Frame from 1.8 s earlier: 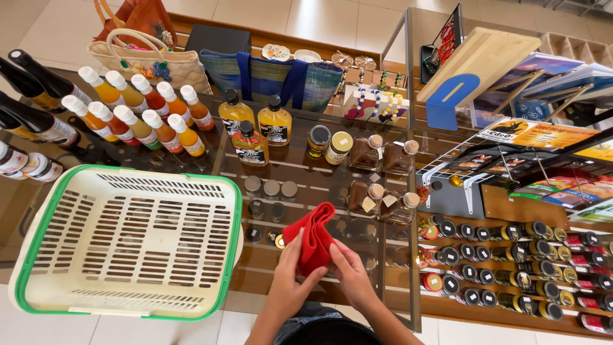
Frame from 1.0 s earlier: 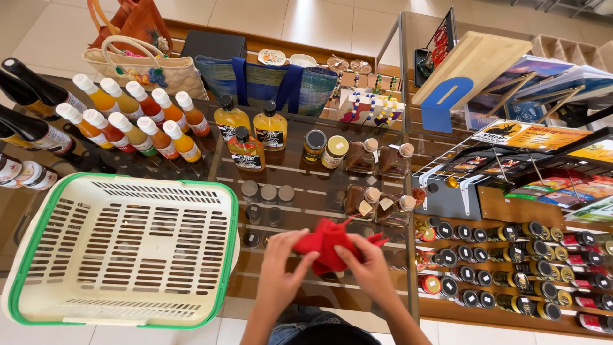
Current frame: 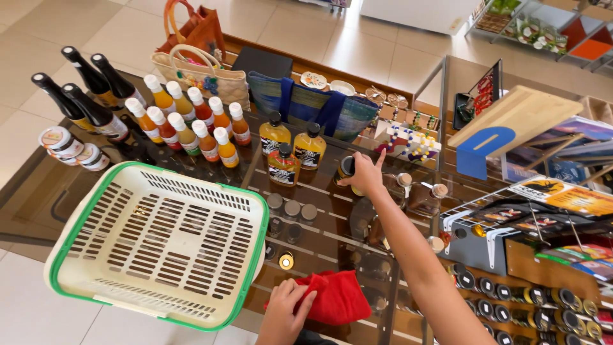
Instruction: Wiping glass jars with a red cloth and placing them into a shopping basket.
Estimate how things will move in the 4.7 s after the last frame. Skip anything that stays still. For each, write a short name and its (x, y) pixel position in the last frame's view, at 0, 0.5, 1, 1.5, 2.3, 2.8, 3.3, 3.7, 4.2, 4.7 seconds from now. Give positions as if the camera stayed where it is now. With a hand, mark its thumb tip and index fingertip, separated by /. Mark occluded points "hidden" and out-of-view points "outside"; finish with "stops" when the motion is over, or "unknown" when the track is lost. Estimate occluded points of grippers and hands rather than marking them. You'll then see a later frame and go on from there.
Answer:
red cloth: (333, 297) (338, 299) (311, 282) (318, 287) (319, 280) (350, 284) (347, 289) (356, 287) (345, 259) (315, 284)
glass jar with black lid: (347, 170) (341, 180) (387, 233) (392, 278) (386, 270) (372, 301) (378, 295) (383, 291) (378, 232) (367, 285)
left hand: (313, 296)/(308, 292) (312, 292)/(306, 292) (314, 293)/(307, 294) (320, 275)/(338, 267) (337, 309)/(347, 277) (363, 320)/(378, 298) (371, 332)/(388, 298) (366, 322)/(376, 291) (366, 307)/(375, 285) (319, 255)/(335, 235)
right hand: (337, 185)/(354, 156) (330, 192)/(349, 169) (398, 232)/(387, 207) (361, 285)/(390, 251) (362, 275)/(376, 243) (342, 318)/(356, 265) (356, 319)/(364, 268) (360, 315)/(369, 263) (363, 239)/(360, 227) (340, 293)/(359, 259)

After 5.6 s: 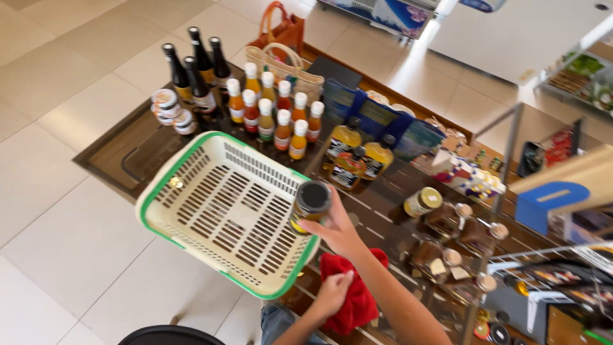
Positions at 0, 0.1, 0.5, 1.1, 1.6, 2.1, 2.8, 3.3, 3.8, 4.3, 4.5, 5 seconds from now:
red cloth: (352, 290) (355, 289) (371, 265) (369, 262) (338, 289) (345, 288) (348, 288) (348, 278) (350, 285) (373, 274) (391, 268) (375, 283)
glass jar with black lid: (309, 206) (277, 187) (234, 167) (230, 165) stops
glass jar with gold lid: (422, 202) (422, 202) (422, 202) (422, 202) (422, 202) (422, 202) (421, 215) (383, 256) (405, 266) (385, 258) (368, 297) (357, 311)
left hand: (348, 271)/(354, 280) (350, 275)/(353, 287) (350, 272)/(348, 284) (344, 272)/(351, 262) (337, 270)/(344, 264) (329, 272)/(334, 273) (309, 270)/(318, 273) (333, 251)/(351, 248) (327, 265)/(340, 263) (391, 304)/(400, 271) (392, 287)/(407, 264) (366, 290)/(385, 287)
right hand: (303, 223)/(313, 187) (268, 202)/(281, 170) (223, 178)/(236, 157) (217, 178)/(234, 154) (222, 180)/(244, 143) (423, 217)/(443, 220) (411, 206)/(433, 211) (366, 262)/(385, 239) (395, 268)/(402, 247) (406, 277)/(379, 257) (376, 281)/(371, 260) (361, 305)/(358, 267)

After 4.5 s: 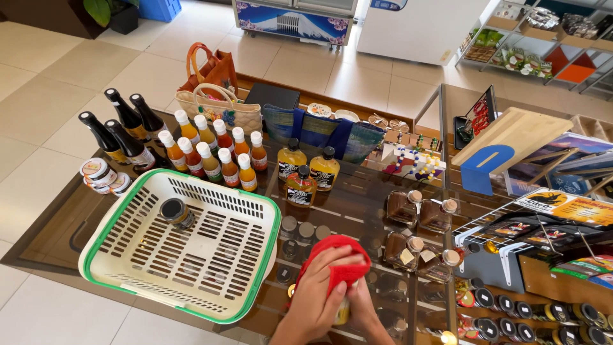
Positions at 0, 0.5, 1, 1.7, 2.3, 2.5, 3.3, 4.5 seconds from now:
red cloth: (337, 264) (325, 282) (315, 284) (315, 294) (313, 276) (313, 252) (316, 290) (309, 284)
glass jar with gold lid: (343, 297) (332, 314) (334, 307) (343, 258) (338, 223) (338, 219) (322, 244) (280, 222)
left hand: (341, 281)/(351, 255) (317, 291)/(335, 282) (298, 275)/(318, 270) (296, 258)/(317, 256) (290, 265)/(303, 255) (343, 272)/(339, 239) (292, 246)/(308, 242) (276, 254)/(287, 247)
right hand: (344, 279)/(337, 261) (332, 307)/(325, 271) (333, 311)/(326, 268) (330, 263)/(337, 238) (345, 208)/(330, 214) (350, 221)/(336, 227) (306, 252)/(318, 226) (274, 232)/(277, 204)

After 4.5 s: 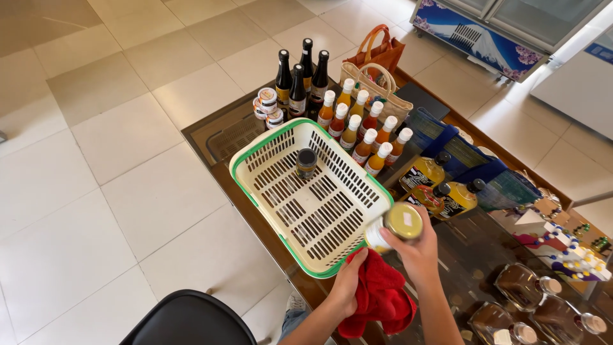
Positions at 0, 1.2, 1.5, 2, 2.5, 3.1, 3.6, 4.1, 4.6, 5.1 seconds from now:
red cloth: (380, 297) (378, 296) (378, 296) (384, 306) (429, 344) (490, 305) outside (400, 338) (399, 308) (403, 293)
glass jar with gold lid: (394, 227) (319, 182) (319, 182) (306, 184) stops
left hand: (364, 251)/(374, 251) (375, 285)/(381, 285) (377, 284)/(383, 283) (388, 287)/(396, 289) (399, 291)/(411, 296) (442, 218)/(453, 212) outside (350, 339)/(354, 342) (374, 251)/(370, 248) (382, 235)/(376, 230)
right hand: (381, 232)/(396, 209) (307, 186)/(326, 164) (307, 193)/(327, 161) (402, 257)/(404, 237) outside outside outside outside (456, 305)/(459, 302) (458, 282)/(461, 281)

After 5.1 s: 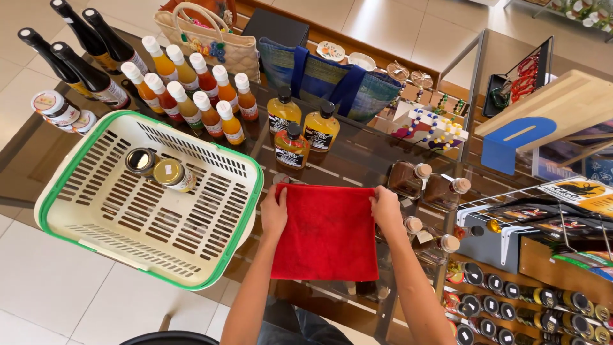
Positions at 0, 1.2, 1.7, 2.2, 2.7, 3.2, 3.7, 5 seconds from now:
red cloth: (326, 233) (318, 256) (317, 254) (319, 246) (315, 245) (310, 241) (307, 239) (326, 242)
left hand: (284, 189)/(279, 185) (268, 302)/(272, 287) (268, 249)/(267, 242) (279, 219)/(276, 213) (304, 240)/(302, 216) (301, 249)/(294, 220) (285, 295)/(280, 257) (313, 234)/(305, 222)
right hand: (370, 198)/(373, 195) (366, 313)/(366, 303) (375, 261)/(376, 258) (371, 234)/(375, 231) (334, 243)/(347, 225) (315, 247)/(324, 223) (323, 230)/(325, 208) (338, 230)/(352, 216)

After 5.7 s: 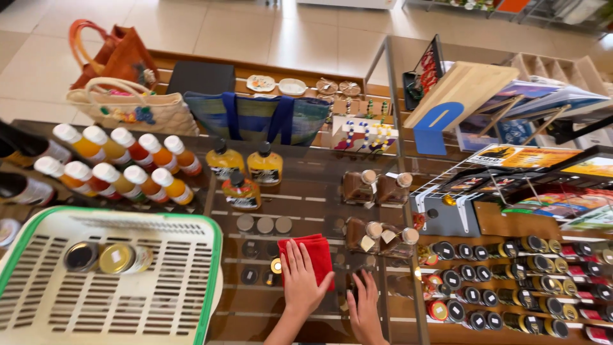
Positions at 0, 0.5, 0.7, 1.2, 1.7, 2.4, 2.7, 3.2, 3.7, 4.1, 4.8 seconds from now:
red cloth: (306, 262) (307, 190) (305, 171) (318, 169) (303, 233) (304, 262) (313, 215) (326, 313) (387, 320) (292, 313) (306, 175)
left hand: (327, 270)/(299, 243) (322, 199)/(307, 173) (318, 177)/(303, 154) (332, 176)/(329, 151) (319, 247)/(317, 219) (320, 275)/(318, 245) (331, 222)/(326, 198) (342, 333)/(345, 296) outside/(404, 315) (306, 337)/(309, 302) (321, 180)/(313, 158)
right hand: (350, 293)/(355, 274) (340, 302)/(350, 282) (340, 300)/(349, 284) (346, 292)/(349, 281) (341, 297)/(351, 277) (348, 299)/(355, 279) (365, 303)/(373, 286) (433, 323)/(444, 319) (421, 317)/(432, 317) (406, 295)/(430, 295) (408, 292)/(432, 293)

